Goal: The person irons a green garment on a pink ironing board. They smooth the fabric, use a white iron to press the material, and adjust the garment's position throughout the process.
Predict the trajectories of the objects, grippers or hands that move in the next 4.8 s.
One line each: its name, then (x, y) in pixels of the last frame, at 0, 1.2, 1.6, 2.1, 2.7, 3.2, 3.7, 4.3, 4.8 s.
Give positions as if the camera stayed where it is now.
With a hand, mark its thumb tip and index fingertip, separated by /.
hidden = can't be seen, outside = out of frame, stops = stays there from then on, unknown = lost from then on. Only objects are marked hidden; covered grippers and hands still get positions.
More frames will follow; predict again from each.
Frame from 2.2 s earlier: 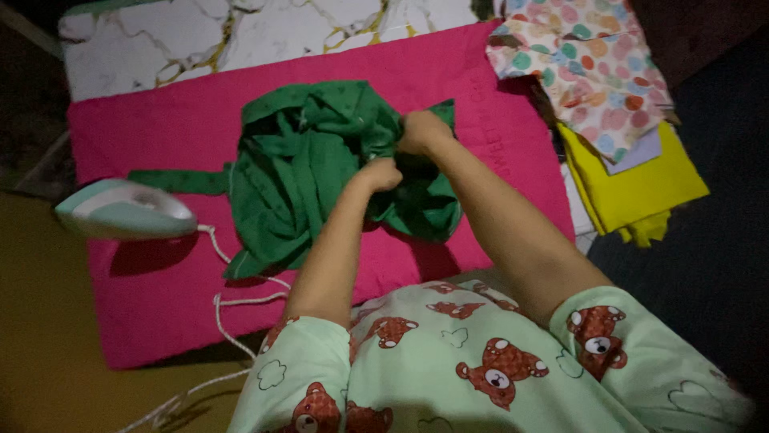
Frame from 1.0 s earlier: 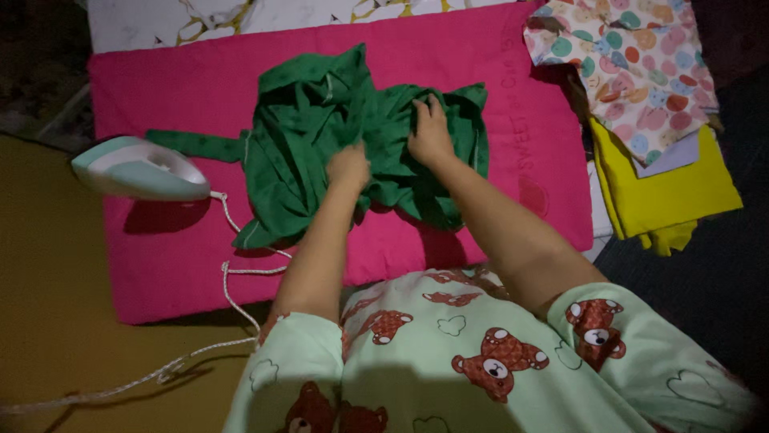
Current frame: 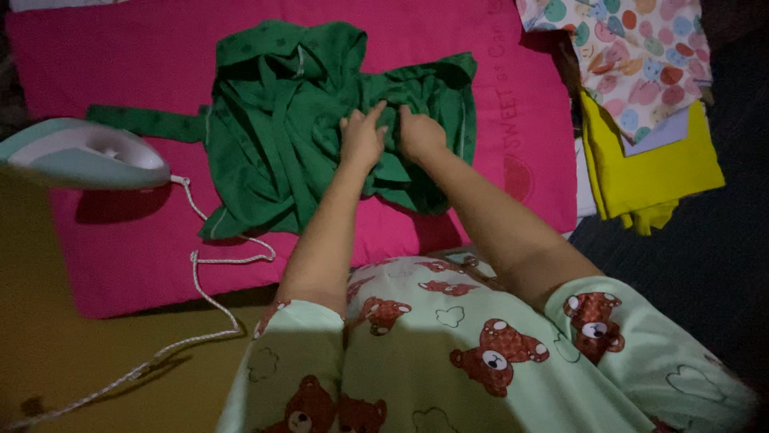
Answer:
green patterned garment: (330, 126) (338, 129) (346, 135) (343, 138) (322, 133) (320, 126) (323, 135) (338, 133) (340, 134)
left hand: (380, 132)/(384, 102) (368, 101)/(365, 90) (367, 126)/(370, 103) (395, 103)/(375, 89) (338, 111)/(337, 97) (366, 100)/(351, 93) (346, 94)/(330, 91) (353, 65)/(355, 50) (358, 52)/(351, 57)
right hand: (402, 132)/(403, 110) (392, 121)/(398, 101) (416, 61)/(423, 43) (412, 90)/(413, 78) (392, 98)/(388, 94) (375, 77)/(393, 48) (378, 104)/(380, 72) (376, 75)/(389, 52) (377, 61)/(386, 42)

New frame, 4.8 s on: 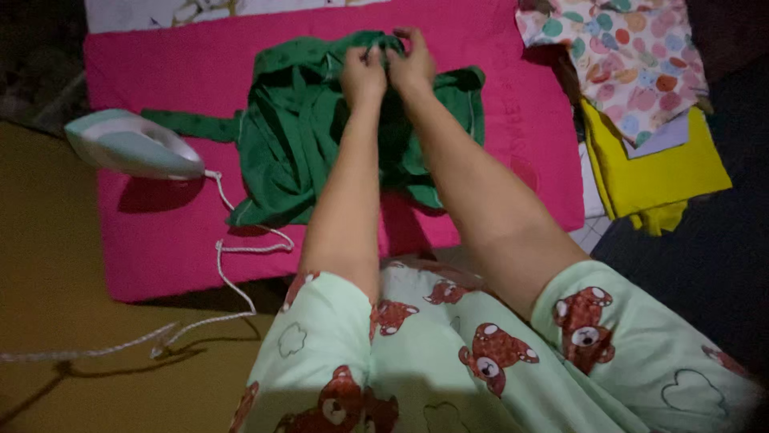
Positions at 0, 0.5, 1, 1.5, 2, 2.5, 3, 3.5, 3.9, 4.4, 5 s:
green patterned garment: (354, 127) (361, 125) (361, 119) (368, 127) (373, 132) (368, 133) (364, 126) (369, 129) (368, 122) (368, 126) (377, 133)
left hand: (374, 45)/(367, 51) (368, 78)/(357, 54) (366, 71)/(346, 34) (304, 119)/(307, 88) (319, 110)/(321, 91) (334, 121)/(324, 98) (333, 126)/(326, 123) (361, 96)/(349, 69) (328, 59)/(331, 58) (348, 73)/(348, 58) (388, 135)/(367, 82)
right hand: (393, 55)/(403, 35) (422, 47)/(429, 42) (393, 55)/(410, 20) (351, 101)/(351, 89) (326, 100)/(297, 55) (355, 134)/(355, 129) (376, 126)/(382, 110) (385, 117)/(395, 80) (398, 45)/(402, 20) (390, 81)/(390, 75) (392, 104)/(413, 85)

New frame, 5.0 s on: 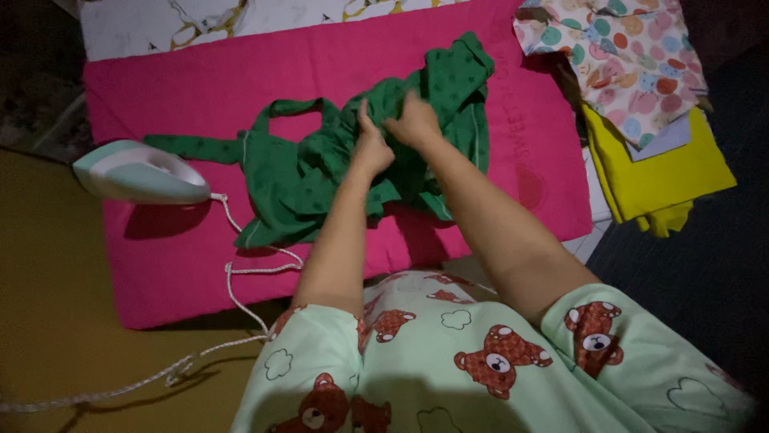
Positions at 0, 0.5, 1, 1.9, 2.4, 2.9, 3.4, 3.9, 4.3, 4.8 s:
left hand: (383, 152)/(361, 102) (374, 117)/(364, 104) (394, 115)/(372, 100) (356, 82)/(346, 71) (365, 86)/(342, 48) (351, 66)/(363, 70) (361, 78)/(367, 79) (373, 73)/(357, 71) (390, 87)/(369, 71) (364, 83)/(325, 50)
right hand: (387, 122)/(407, 102) (389, 113)/(399, 113) (399, 81)/(407, 79) (412, 77)/(427, 52) (389, 70)/(393, 59) (373, 90)/(382, 57) (412, 59)/(405, 58) (419, 52)/(405, 62) (413, 43)/(407, 53) (395, 64)/(403, 30)

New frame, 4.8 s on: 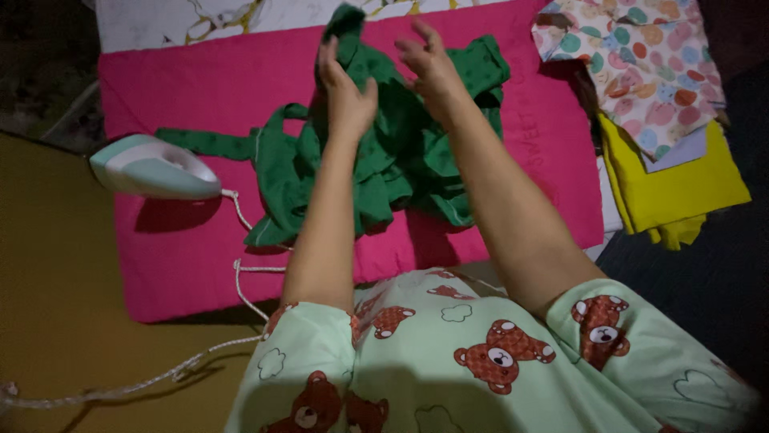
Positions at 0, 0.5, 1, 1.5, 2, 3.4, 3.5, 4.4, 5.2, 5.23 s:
green patterned garment: (382, 138) (376, 131) (379, 127) (385, 125) (384, 93) (393, 134) (390, 135) (393, 151) (388, 143) (388, 143)
left hand: (374, 78)/(337, 43) (380, 142)/(373, 113) (368, 96)/(332, 66) (362, 147)/(342, 116) (374, 87)/(345, 52) (377, 148)/(365, 140) (370, 113)/(365, 107) (372, 136)/(368, 125) (367, 122)/(357, 119) (368, 123)/(357, 120)
right hand: (407, 59)/(415, 25) (395, 113)/(416, 76) (409, 58)/(428, 19) (419, 143)/(423, 121) (420, 60)/(440, 25) (402, 117)/(405, 112) (400, 103)/(400, 95) (403, 133)/(413, 117) (403, 125)/(408, 115) (403, 126)/(407, 115)

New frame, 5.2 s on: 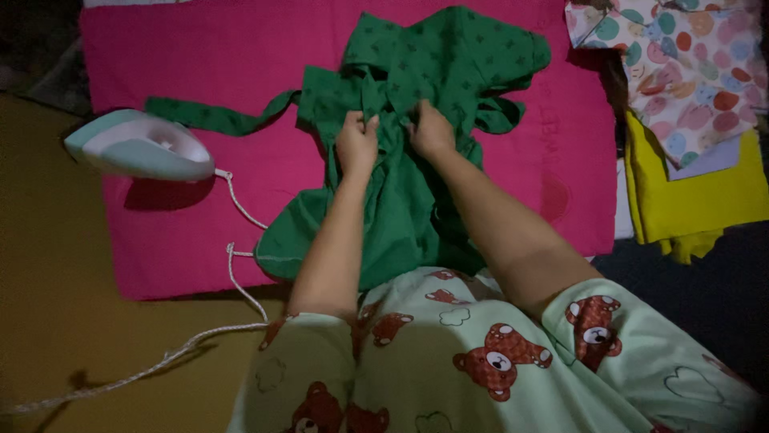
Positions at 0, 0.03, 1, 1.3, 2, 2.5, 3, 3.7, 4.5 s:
left hand: (374, 119)/(363, 117) (375, 121)/(364, 118) (386, 118)/(387, 118) (391, 118)/(387, 116) (387, 113)/(385, 117) (373, 98)/(370, 94) (385, 133)/(376, 124) (383, 123)/(386, 125) (385, 118)/(385, 120)
right hand: (410, 123)/(415, 113) (410, 125)/(414, 114) (400, 116)/(401, 117) (400, 114)/(397, 116) (400, 117)/(403, 109) (404, 119)/(403, 116) (402, 132)/(404, 123) (400, 121)/(406, 122) (403, 117)/(407, 117)

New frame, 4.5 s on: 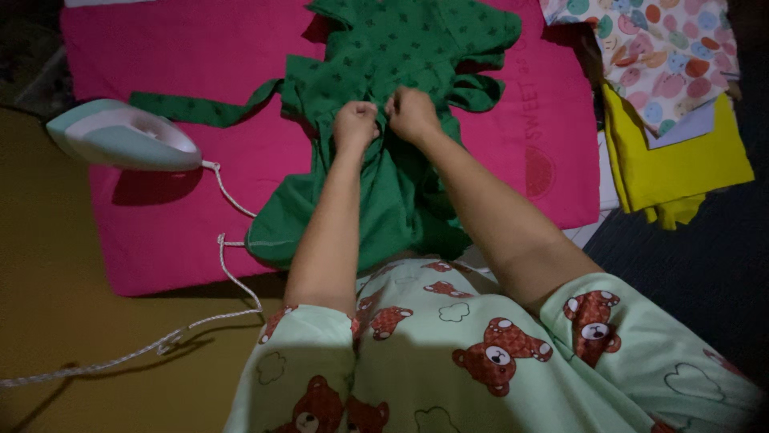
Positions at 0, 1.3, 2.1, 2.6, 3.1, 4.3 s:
left hand: (372, 107)/(373, 109) (379, 107)/(374, 115) (379, 113)/(371, 112) (353, 77)/(352, 76) (376, 133)/(350, 111) (369, 108)/(367, 106)
right hand: (392, 105)/(395, 105) (384, 114)/(389, 105) (392, 111)/(390, 105) (388, 104)/(394, 102) (401, 119)/(399, 111) (382, 111)/(391, 109)

